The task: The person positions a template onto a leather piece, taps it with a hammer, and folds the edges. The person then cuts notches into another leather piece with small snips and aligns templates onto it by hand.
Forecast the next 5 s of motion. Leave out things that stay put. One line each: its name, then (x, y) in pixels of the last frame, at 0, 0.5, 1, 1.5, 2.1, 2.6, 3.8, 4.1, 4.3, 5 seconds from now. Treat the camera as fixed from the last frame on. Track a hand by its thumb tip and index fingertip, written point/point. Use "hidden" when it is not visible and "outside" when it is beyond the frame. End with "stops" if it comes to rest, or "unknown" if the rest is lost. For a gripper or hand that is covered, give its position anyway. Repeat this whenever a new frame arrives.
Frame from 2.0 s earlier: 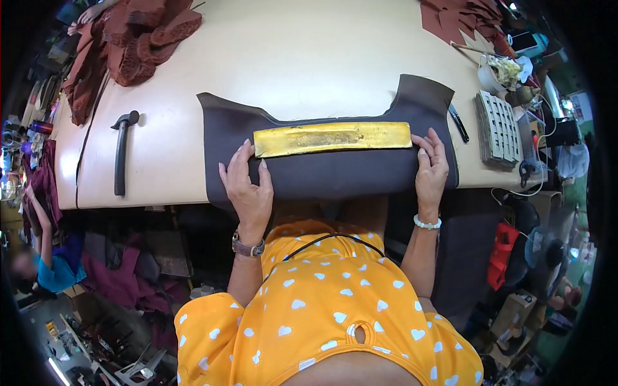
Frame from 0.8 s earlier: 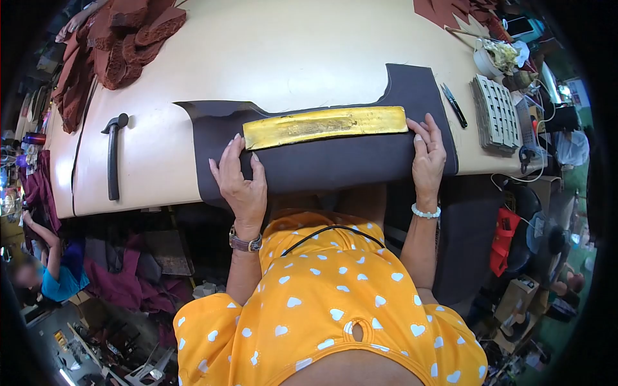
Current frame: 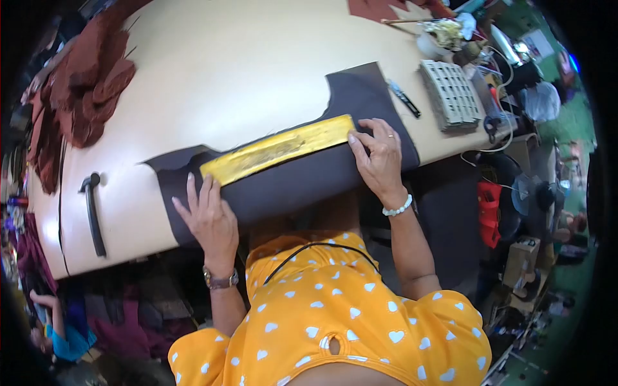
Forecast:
white rectangular slotted frame: hidden hidden hidden (302, 180) (274, 181) (275, 179) (279, 180) stops
left hand: (216, 201)/(214, 181) (214, 198)/(216, 183) (215, 196)/(215, 182) (222, 181)/(221, 174) (233, 193)/(216, 159) (236, 192)/(217, 158) (249, 221)/(245, 191) (252, 222)/(245, 191) (253, 224)/(244, 191) (231, 182)/(202, 158)
right hand: (358, 139)/(359, 131) (447, 117)/(461, 113) (457, 116)/(464, 114) (347, 155)/(348, 133) (324, 156)/(330, 137) (333, 159)/(343, 139) (278, 217)/(304, 156) (294, 200)/(328, 148) (253, 243)/(266, 184) (299, 155)/(294, 130)

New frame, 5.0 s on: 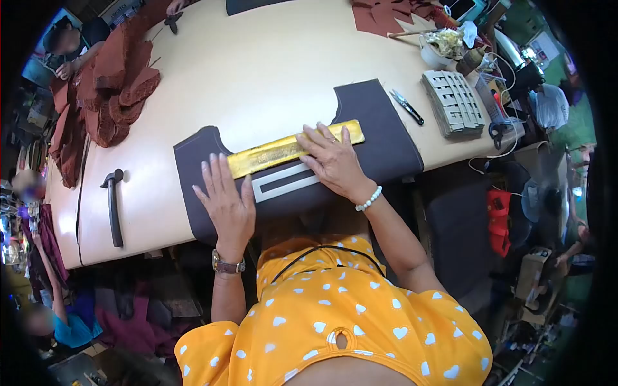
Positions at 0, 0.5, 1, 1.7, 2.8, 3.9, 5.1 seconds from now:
long yellow template strip: (293, 148) (395, 94) (417, 107) stops
dark brown leather panel: (299, 203) (299, 203) (283, 201) (150, 186) (146, 191) (129, 198) (158, 193)
white rectangular slotted frame: (288, 180) (288, 180) (266, 182) (115, 161) (110, 176) (110, 176) (127, 169)
hammer: (113, 207) (113, 207) (113, 207) hidden hidden (129, 189) (170, 172)
left hand: (247, 179)/(222, 157) (214, 181)/(190, 175) (182, 185)/(181, 185) (83, 173)/(80, 163) (120, 233)/(111, 233) (138, 210)/(134, 211) (111, 181)/(101, 185)
right hand: (309, 158)/(304, 136) (409, 122)/(417, 118) (373, 104)/(380, 106) (185, 114)/(184, 95) (177, 194)/(166, 159) (164, 167)/(167, 133) (155, 169)/(161, 167)

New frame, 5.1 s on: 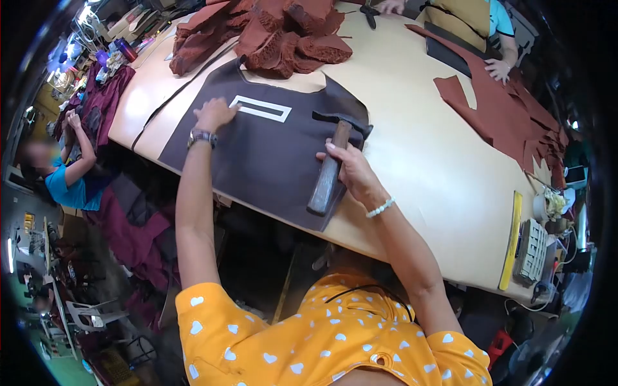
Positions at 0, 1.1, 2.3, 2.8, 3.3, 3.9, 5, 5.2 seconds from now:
dark brown leather panel: (266, 150) (253, 137) (262, 129) stops
hammer: (334, 157) (333, 160) (331, 142) stops
dark brown leather panel: hidden hidden hidden (475, 352) (477, 348) (483, 334) (485, 331) (492, 329)
left hand: (240, 106)/(222, 99) (294, 159)/(276, 136) (289, 158)/(279, 138) (286, 156)/(281, 149) (290, 160)/(282, 156) (292, 160)/(285, 154) (284, 160)/(282, 152) (327, 172)/(326, 159)
right hand: (328, 144)/(325, 144) (327, 147)/(327, 149) (308, 213)/(315, 180) (475, 307)/(480, 304) (466, 332)/(468, 330) (473, 335)/(471, 338) (499, 343)/(493, 344) (505, 333)/(505, 331)

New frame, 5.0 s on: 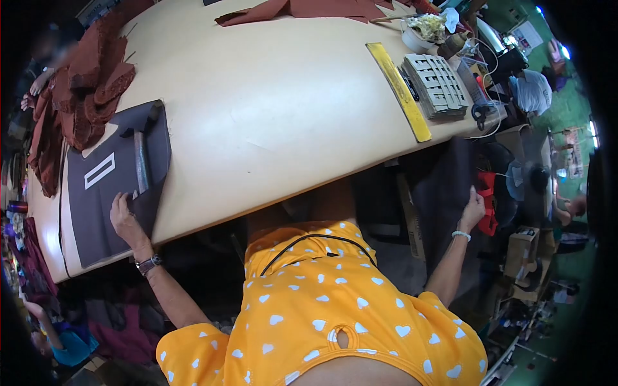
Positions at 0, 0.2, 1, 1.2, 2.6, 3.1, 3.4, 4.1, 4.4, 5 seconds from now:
dark brown leather panel: (449, 188) (447, 186) (253, 159) (252, 119) (239, 127) (223, 139) (216, 138) (254, 122) (260, 125) (250, 114)
left hand: (130, 199)/(125, 195) (141, 187)/(133, 180) (177, 82)/(172, 85) (179, 49)/(170, 56) (241, 79)/(238, 86) (190, 136)/(188, 113) (195, 142)/(188, 121) (230, 142)/(211, 119) (215, 91)/(204, 78) (201, 67)/(200, 63)
right hand: (475, 189)/(471, 194) (468, 179)/(469, 177) (385, 132)/(378, 126) (372, 57)/(364, 56) (292, 97)/(260, 75) (267, 81)/(301, 66) (236, 73)/(254, 48) (287, 69)/(300, 49) (290, 67)/(297, 50) (280, 66)/(293, 50)

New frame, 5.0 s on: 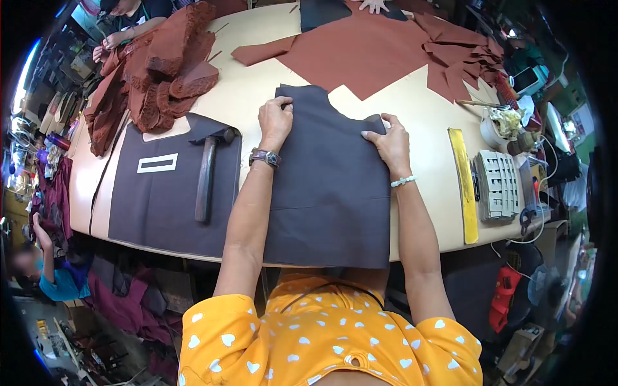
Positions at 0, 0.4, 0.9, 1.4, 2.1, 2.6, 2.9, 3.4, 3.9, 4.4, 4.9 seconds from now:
dark brown leather panel: (330, 183) (327, 181) (326, 181) (325, 181) (324, 181) (325, 180) (327, 179) (326, 180) (326, 182) (320, 191) (320, 191)
right hand: (366, 133)/(382, 118) (370, 132)/(384, 114) (369, 133)/(387, 112) (367, 133)/(386, 114) (366, 131)/(387, 113) (366, 131)/(388, 112) (367, 131)/(387, 112) (364, 132)/(388, 111) (364, 131)/(387, 110) (290, 137)/(309, 108) (349, 135)/(374, 114)

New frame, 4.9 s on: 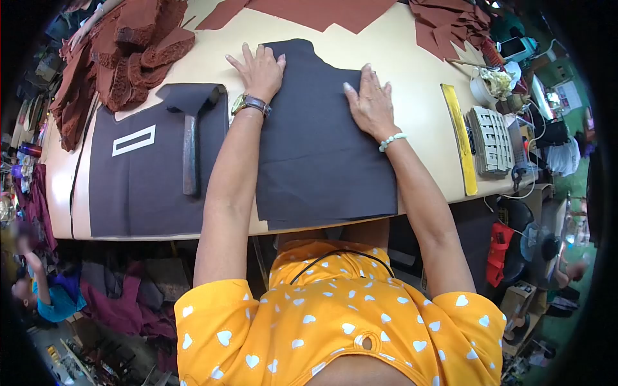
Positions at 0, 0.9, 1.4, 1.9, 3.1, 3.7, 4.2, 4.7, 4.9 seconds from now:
left hand: (281, 56)/(267, 53) (276, 129)/(258, 106) (273, 181)/(243, 164) (267, 183)/(249, 169) (282, 189)/(279, 172) (283, 193)/(279, 175) (279, 193)/(274, 170) (384, 178)/(380, 157) (386, 183)/(379, 157)
right hand: (346, 87)/(370, 66) (370, 82)/(390, 65) (365, 94)/(387, 67) (385, 166)/(401, 139) (391, 161)/(407, 134) (390, 161)/(406, 134) (389, 164)/(407, 136) (390, 165)/(406, 136) (401, 163)/(417, 135)

